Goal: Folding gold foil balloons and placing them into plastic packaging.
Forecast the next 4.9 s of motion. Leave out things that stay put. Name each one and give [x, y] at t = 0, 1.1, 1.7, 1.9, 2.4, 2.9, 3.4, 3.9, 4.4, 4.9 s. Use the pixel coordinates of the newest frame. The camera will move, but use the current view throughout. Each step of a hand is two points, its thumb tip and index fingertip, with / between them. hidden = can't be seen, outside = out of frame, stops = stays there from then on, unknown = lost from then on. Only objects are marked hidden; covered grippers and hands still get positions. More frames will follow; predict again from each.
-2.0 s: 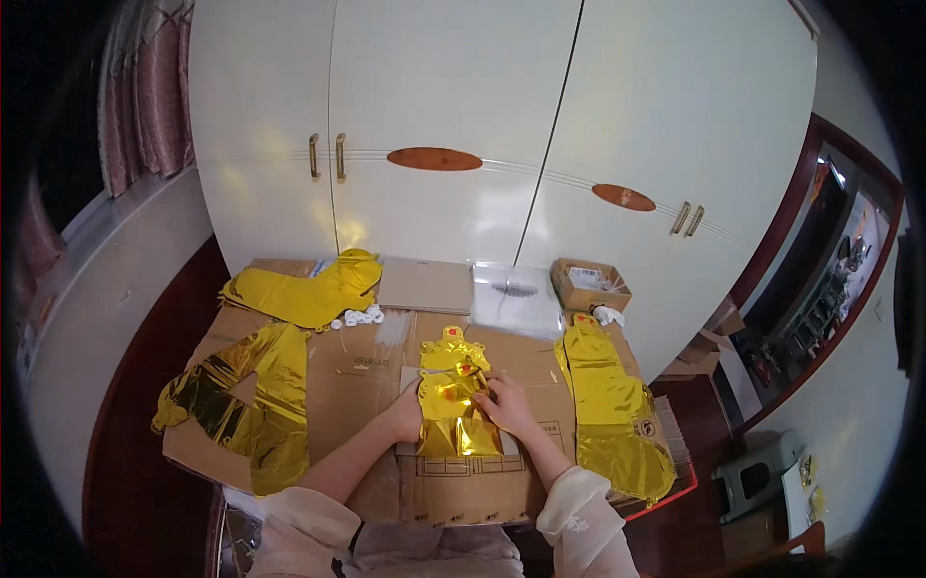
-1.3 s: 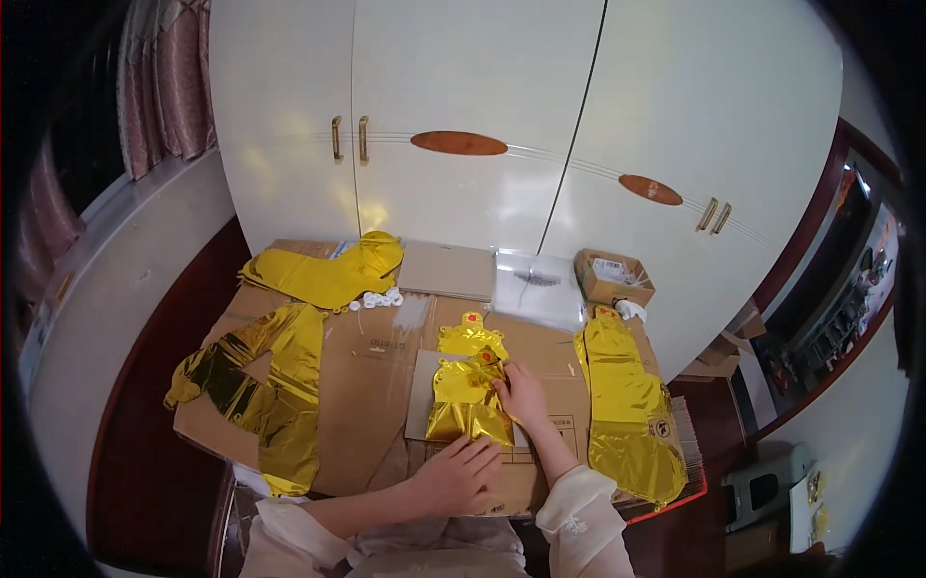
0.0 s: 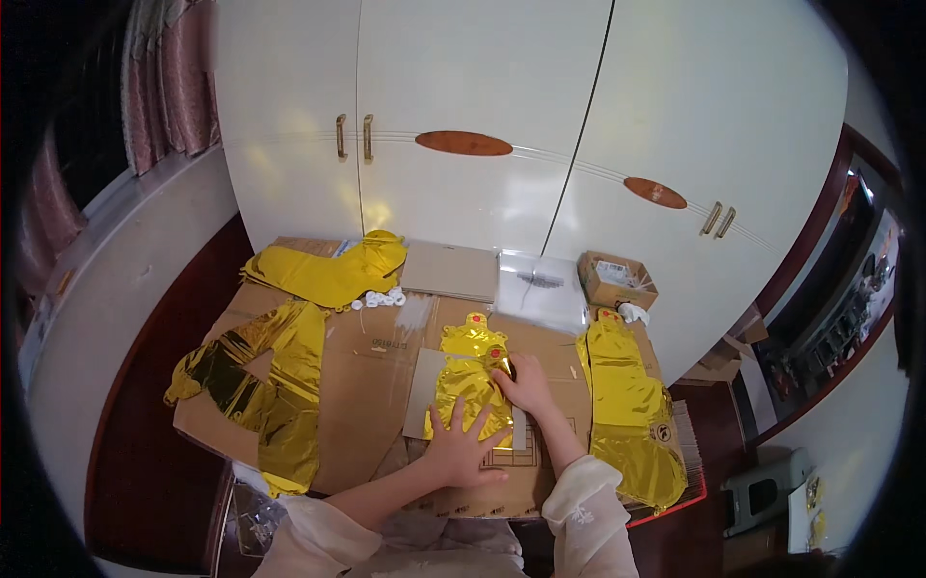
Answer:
folded gold foil balloon bundle: [473, 387] [462, 434] [464, 438] [466, 436] [464, 429] [459, 433] [457, 447] [458, 438] stops
printed FALL card with gray back: [463, 400] [463, 451] [554, 392] [576, 399] [575, 403] [575, 403] [575, 403] [573, 401] [530, 438] [462, 489]
left hand: [504, 477]/[508, 429] [514, 522]/[513, 473] [514, 520]/[509, 470] [514, 520]/[509, 470] [512, 522]/[506, 474] [514, 522]/[509, 471] [485, 538]/[472, 490] [477, 543]/[469, 494] [465, 532]/[440, 475] [409, 515]/[443, 500]
right hand: [495, 373]/[506, 355] [521, 403]/[524, 395] [609, 373]/[615, 367] [630, 385]/[637, 377] [493, 464]/[481, 443] [490, 421]/[483, 396] [495, 415]/[496, 386] [588, 407]/[615, 365] [618, 437]/[610, 422] [481, 540]/[472, 524]

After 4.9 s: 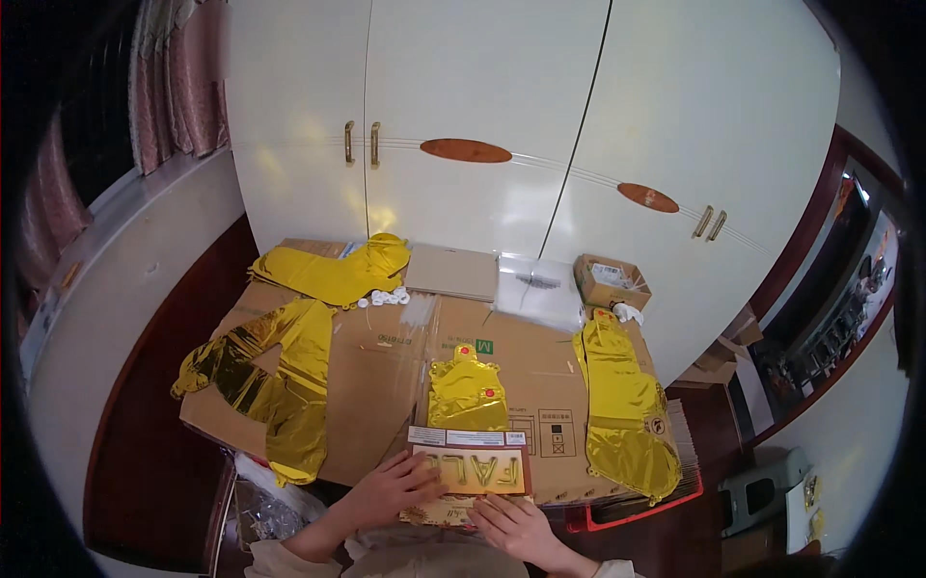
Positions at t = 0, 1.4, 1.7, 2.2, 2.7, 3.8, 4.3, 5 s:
folded gold foil balloon bundle: [467, 405] [459, 395] [462, 389] [464, 389] [461, 390] [461, 393] [462, 436] [475, 440]
left hand: [413, 504]/[446, 487] [499, 507]/[501, 461] stops
right hand: [484, 527]/[475, 510] [502, 411]/[492, 396] [497, 413]/[490, 392] [486, 387]/[492, 357] [474, 386]/[480, 364] [490, 398]/[484, 385] [500, 457]/[486, 447] [490, 465]/[484, 451]

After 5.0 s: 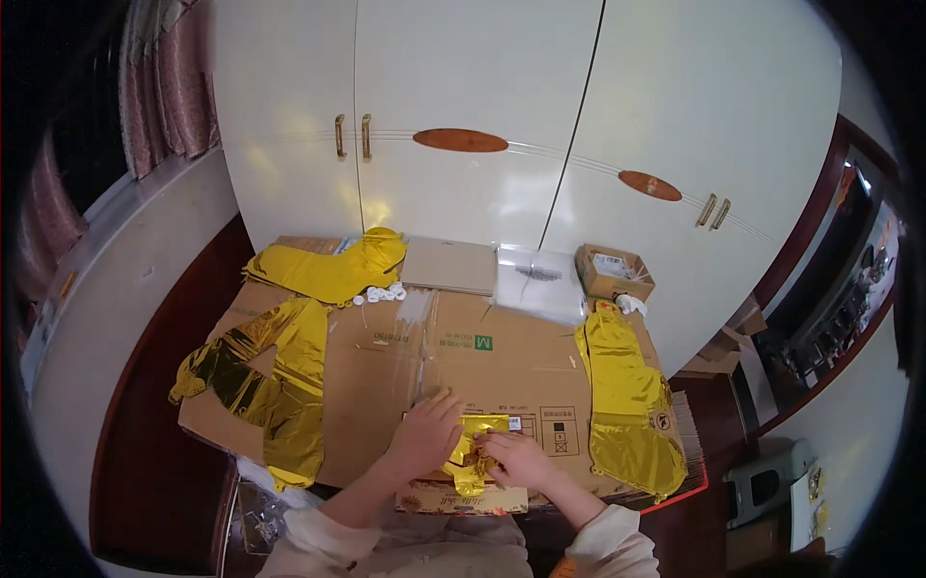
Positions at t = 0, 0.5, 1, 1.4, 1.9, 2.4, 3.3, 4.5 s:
left hand: [460, 435]/[459, 415] [467, 447]/[470, 415] [446, 449]/[445, 415] [460, 442]/[476, 416] [455, 444]/[476, 419] [463, 434]/[479, 415] [466, 446]/[482, 422] [462, 439]/[482, 423]
right hand: [492, 465]/[485, 451] [479, 448]/[482, 420] [481, 456]/[494, 416] [479, 457]/[493, 415] [468, 480]/[470, 448] [472, 447]/[476, 440] [475, 442]/[479, 433] [478, 473]/[481, 464]

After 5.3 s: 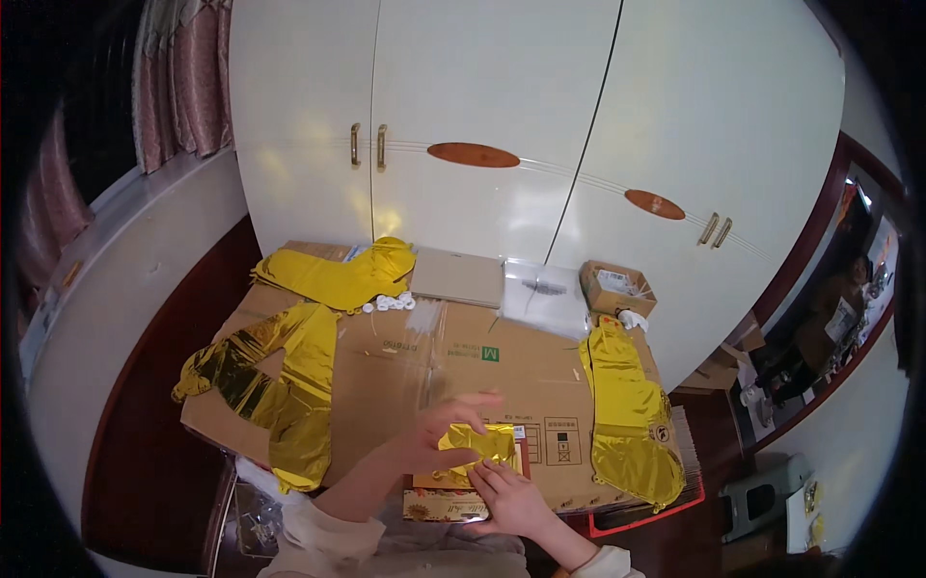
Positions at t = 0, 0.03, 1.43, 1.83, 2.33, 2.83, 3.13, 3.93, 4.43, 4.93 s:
folded gold foil balloon bundle: [472, 449] [472, 450] [476, 451] [475, 460] [477, 460] [473, 455] [473, 455] [483, 458] [476, 465] [474, 469]
printed FALL card with gray back: [466, 474] [466, 474] [467, 473] [468, 479] [467, 477] [468, 476] [468, 474] [470, 478] [618, 464] [584, 439]
left hand: [479, 460]/[493, 430] [480, 460]/[491, 431] [492, 473]/[507, 432] [489, 472]/[505, 431] [469, 467]/[483, 431] [450, 472]/[460, 436] [453, 468]/[462, 431] [479, 453]/[496, 429] [481, 460]/[499, 433] [478, 460]/[499, 437]
right hand: [467, 521]/[475, 471] [467, 521]/[474, 471] [498, 467]/[500, 450] [496, 450]/[497, 423] [487, 472]/[493, 425] [490, 482]/[495, 426] [493, 487]/[494, 425] [491, 524]/[478, 507] [628, 507]/[628, 499] [518, 512]/[525, 471]

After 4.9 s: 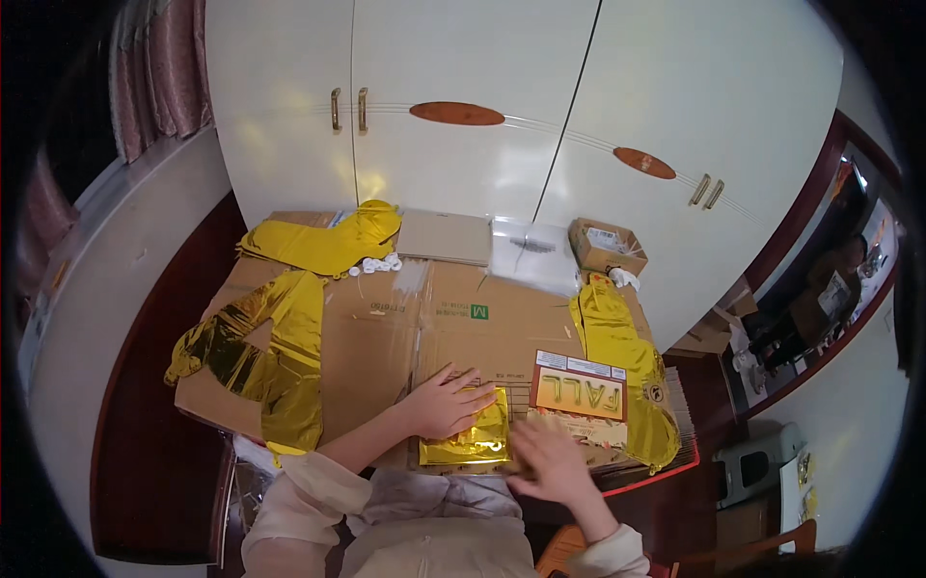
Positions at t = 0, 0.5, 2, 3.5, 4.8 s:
folded gold foil balloon bundle: [467, 431] [461, 443] [422, 414] [458, 415] [381, 448]
printed FALL card with gray back: [579, 399] [579, 399] [574, 415] [472, 416] [388, 439]
left hand: [472, 422]/[492, 397] [442, 463]/[456, 412] [388, 408]/[397, 401] [423, 427]/[431, 416] [351, 479]/[359, 476]
right hand: [514, 474]/[520, 432] [492, 473]/[480, 447] [537, 471]/[551, 424] [494, 425]/[498, 411] [534, 283]/[533, 277]

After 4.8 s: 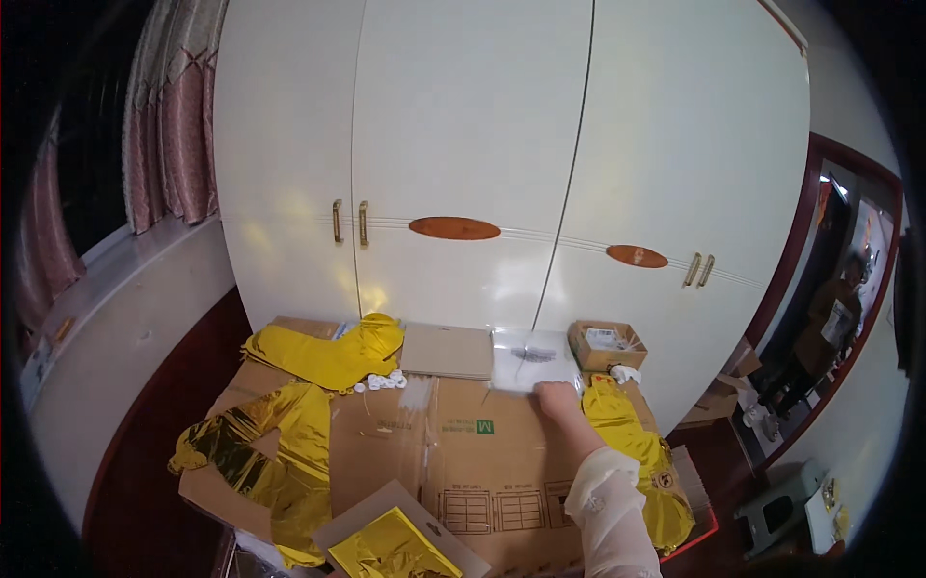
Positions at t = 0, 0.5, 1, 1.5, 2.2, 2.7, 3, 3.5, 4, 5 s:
folded gold foil balloon bundle: [394, 553] [410, 554] [399, 549] [408, 556] outside outside outside outside outside [452, 571]
printed FALL card with gray back: [401, 546] [416, 548] [405, 542] [414, 549] [438, 575] outside outside outside [442, 574] [449, 566]
clear plastic bag: [532, 360] [537, 368] [536, 361] [535, 365] [510, 494] [508, 497] [508, 499] [503, 499] [505, 500] [496, 500]
left hand: outside/[371, 577] outside outside/[375, 574] outside/[383, 574] outside outside outside outside outside outside
right hand: [541, 391]/[539, 385] [546, 405]/[547, 402] [544, 385]/[546, 379] [543, 394]/[546, 392] [507, 533]/[508, 513] [503, 539]/[505, 523] [499, 541]/[505, 525] [504, 543]/[505, 539] [494, 544]/[497, 539] [484, 546]/[491, 542]

